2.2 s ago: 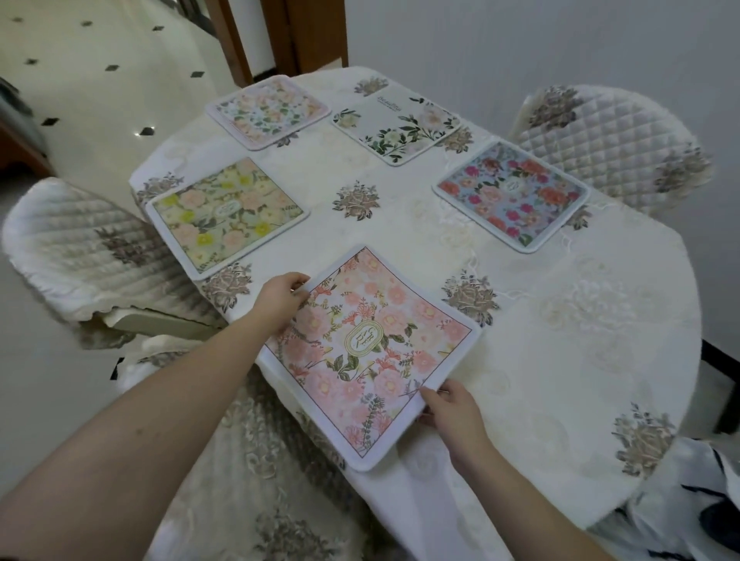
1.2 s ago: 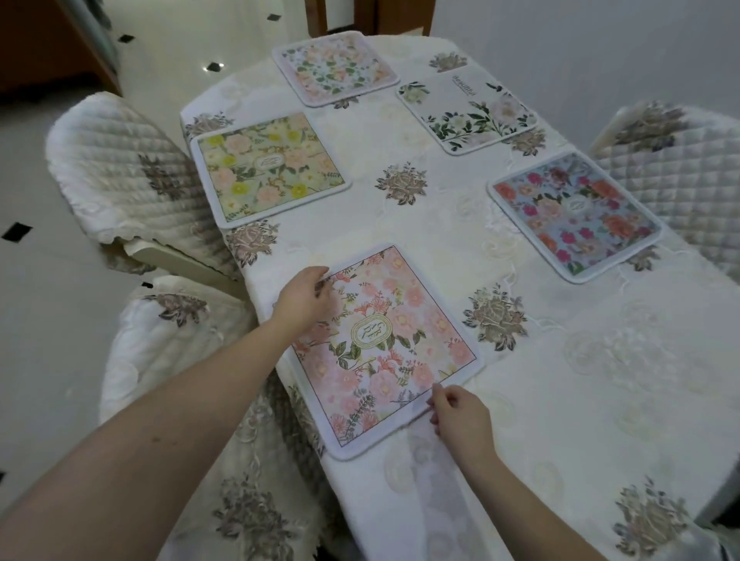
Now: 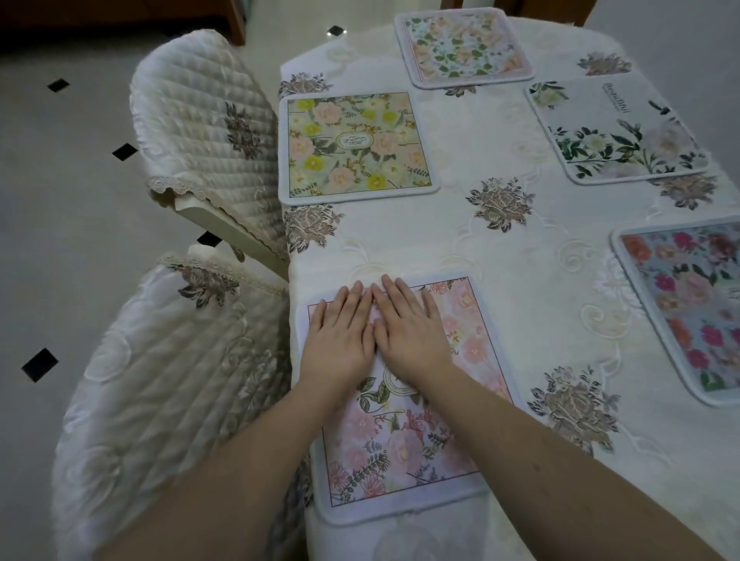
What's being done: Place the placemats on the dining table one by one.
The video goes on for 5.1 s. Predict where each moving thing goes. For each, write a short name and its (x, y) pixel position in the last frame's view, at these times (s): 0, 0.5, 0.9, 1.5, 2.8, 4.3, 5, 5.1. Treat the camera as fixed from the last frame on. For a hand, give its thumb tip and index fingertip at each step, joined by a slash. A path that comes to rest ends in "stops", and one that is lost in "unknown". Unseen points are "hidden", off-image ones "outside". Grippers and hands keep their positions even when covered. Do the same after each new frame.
left hand: (369, 323)/(364, 292) (360, 326)/(346, 287) (324, 325)/(304, 293) (393, 436)/(379, 396) (429, 503)/(405, 409) outside unknown
right hand: (379, 317)/(378, 285) (413, 308)/(424, 272) (474, 319)/(491, 290) (409, 431)/(415, 393) (539, 497)/(556, 443) outside outside outside

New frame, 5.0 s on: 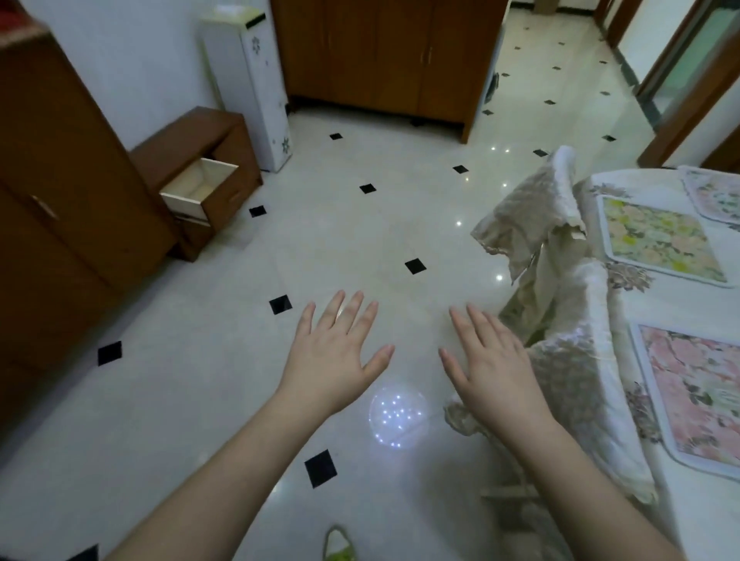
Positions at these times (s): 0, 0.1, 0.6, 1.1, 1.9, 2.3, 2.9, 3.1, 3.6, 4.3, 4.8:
left hand: (388, 344)/(374, 294) (366, 329)/(353, 284) (404, 249)/(394, 218) (447, 178)/(436, 158) (424, 106)/(419, 99) (465, 79)/(462, 74) (496, 54)/(495, 51) (503, 44)/(504, 40) (546, 45)/(551, 46) (639, 47)/(649, 51) (693, 60)/(712, 54)
right hand: (445, 349)/(458, 317) (428, 337)/(440, 307) (441, 269)/(452, 250) (472, 201)/(480, 192) (448, 118)/(455, 115) (486, 98)/(493, 97) (506, 67)/(512, 67) (512, 57)/(519, 60) (558, 61)/(570, 55) (648, 65)/(666, 61) (699, 68)/(719, 68)

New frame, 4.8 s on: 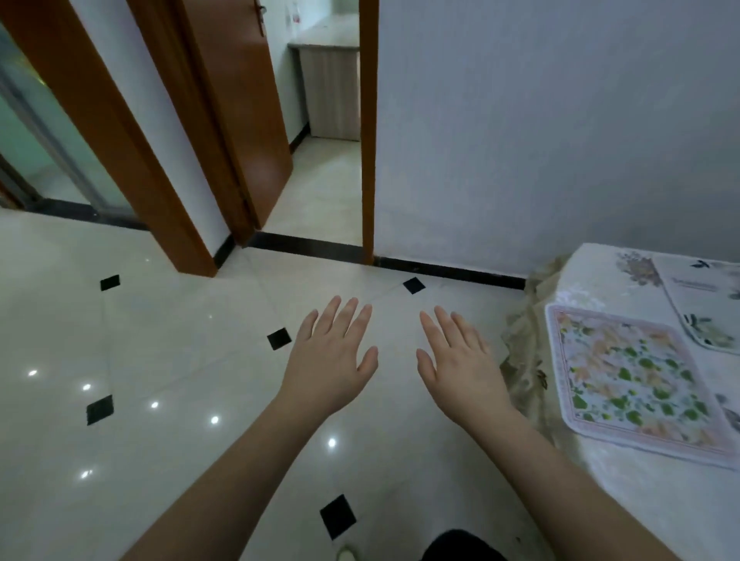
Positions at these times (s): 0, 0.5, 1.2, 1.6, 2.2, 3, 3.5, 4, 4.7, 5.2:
peach flower and green leaf placemat with lettered border: (634, 377) (634, 377) (634, 377) (634, 377) (634, 377) (629, 355) (627, 351) (669, 378) outside outside
left hand: (377, 338)/(367, 294) (506, 277)/(505, 246) (643, 264)/(651, 254) (651, 267)/(665, 267) (624, 323)/(655, 324) (619, 320)/(639, 315) (613, 318)/(639, 314) (675, 334)/(718, 334) outside outside
right hand: (421, 343)/(426, 307) (543, 298)/(550, 287) (665, 298)/(685, 297) (671, 296)/(695, 307) (643, 365)/(678, 385) (650, 406)/(687, 442) (655, 403)/(690, 435) (677, 442)/(726, 499) outside outside

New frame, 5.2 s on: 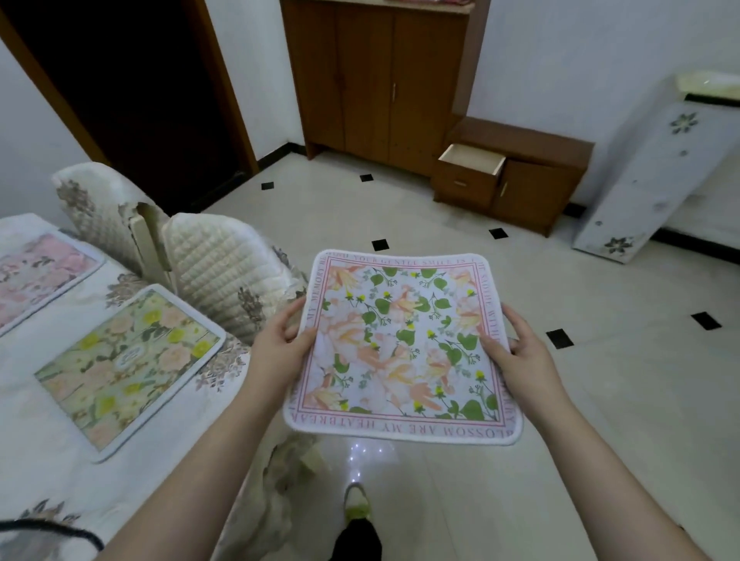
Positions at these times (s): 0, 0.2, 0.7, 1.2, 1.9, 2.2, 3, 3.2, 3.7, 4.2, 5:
peach flower and green leaf placemat with lettered border: (402, 340) (399, 309) (404, 245) (409, 189) (341, 151) (318, 140) (250, 123) (224, 127) (157, 128) (106, 134) (5, 150)
left hand: (315, 327)/(307, 296) (318, 293)/(313, 268) (336, 219)/(334, 198) (361, 163)/(357, 148) (299, 131)/(291, 120) (275, 121)/(266, 113) (215, 109)/(202, 101) (190, 113)/(176, 107) (116, 119)/(100, 112) (66, 120)/(48, 115) outside
right hand: (480, 335)/(493, 300) (466, 294)/(477, 263) (459, 220)/(470, 197) (460, 158)/(467, 142) (377, 116)/(376, 102) (348, 104)/(347, 93) (270, 85)/(264, 77) (242, 88)/(234, 79) (168, 86)/(159, 77) (114, 93)/(106, 89) (2, 106)/outside

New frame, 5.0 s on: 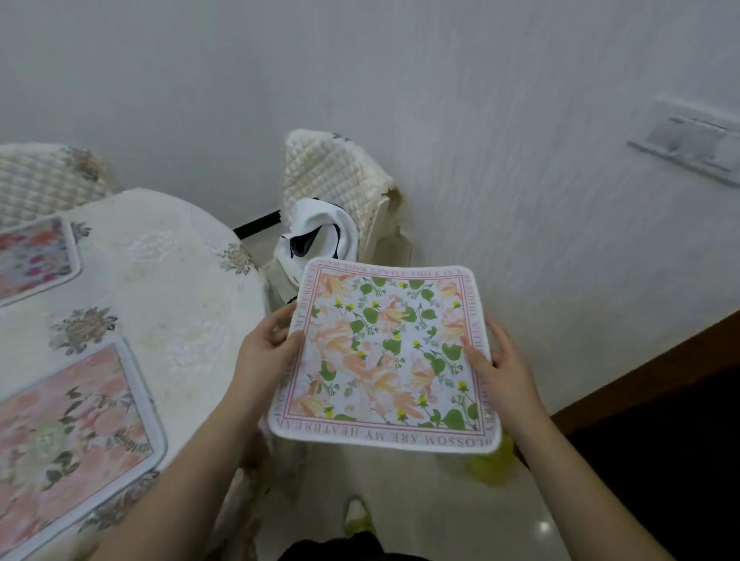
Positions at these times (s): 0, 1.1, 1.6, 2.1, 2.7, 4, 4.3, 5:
peach flower and green leaf placemat with lettered border: (387, 349) (290, 231) (203, 255) (177, 255) (173, 259) (175, 267) stops
left hand: (303, 331)/(300, 304) (225, 250)/(208, 240) (143, 294)/(119, 286) (146, 302)/(125, 304) (184, 299)/(184, 296) (133, 299)/(108, 310) (135, 300)/(107, 312) (134, 318)/(99, 335)
right hand: (463, 343)/(476, 311) (331, 203)/(324, 184) (234, 216)/(226, 202) (187, 214)/(186, 213) (160, 220)/(156, 226) (124, 287)/(100, 293) (127, 296)/(105, 304) (108, 256)/(90, 255)

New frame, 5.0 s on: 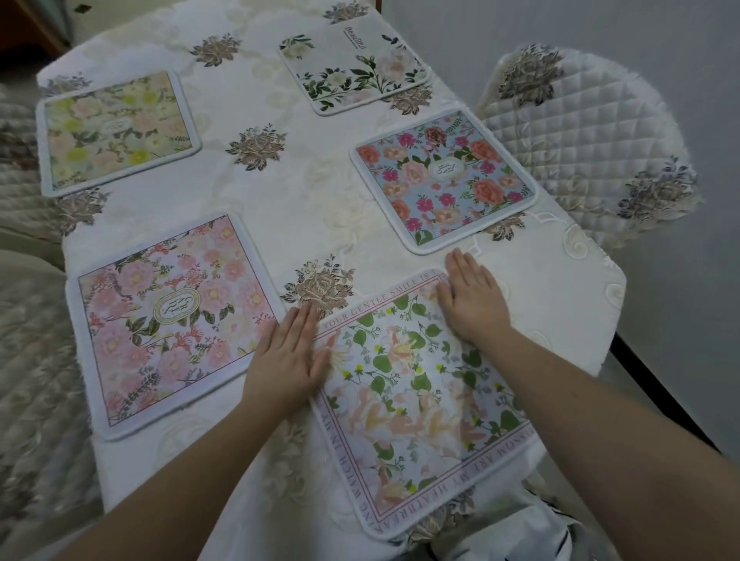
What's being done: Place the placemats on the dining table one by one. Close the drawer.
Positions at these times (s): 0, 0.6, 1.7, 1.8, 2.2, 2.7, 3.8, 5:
left hand: (323, 347)/(309, 308) (391, 410)/(379, 373) (360, 416)/(361, 377) (360, 428)/(361, 385) (329, 438)/(326, 382) (325, 430)/(329, 379) outside outside
right hand: (444, 281)/(453, 254) (399, 397)/(402, 362) (360, 463)/(373, 423) (357, 473)/(375, 435) (432, 466)/(465, 430) (444, 501)/(485, 465) outside outside

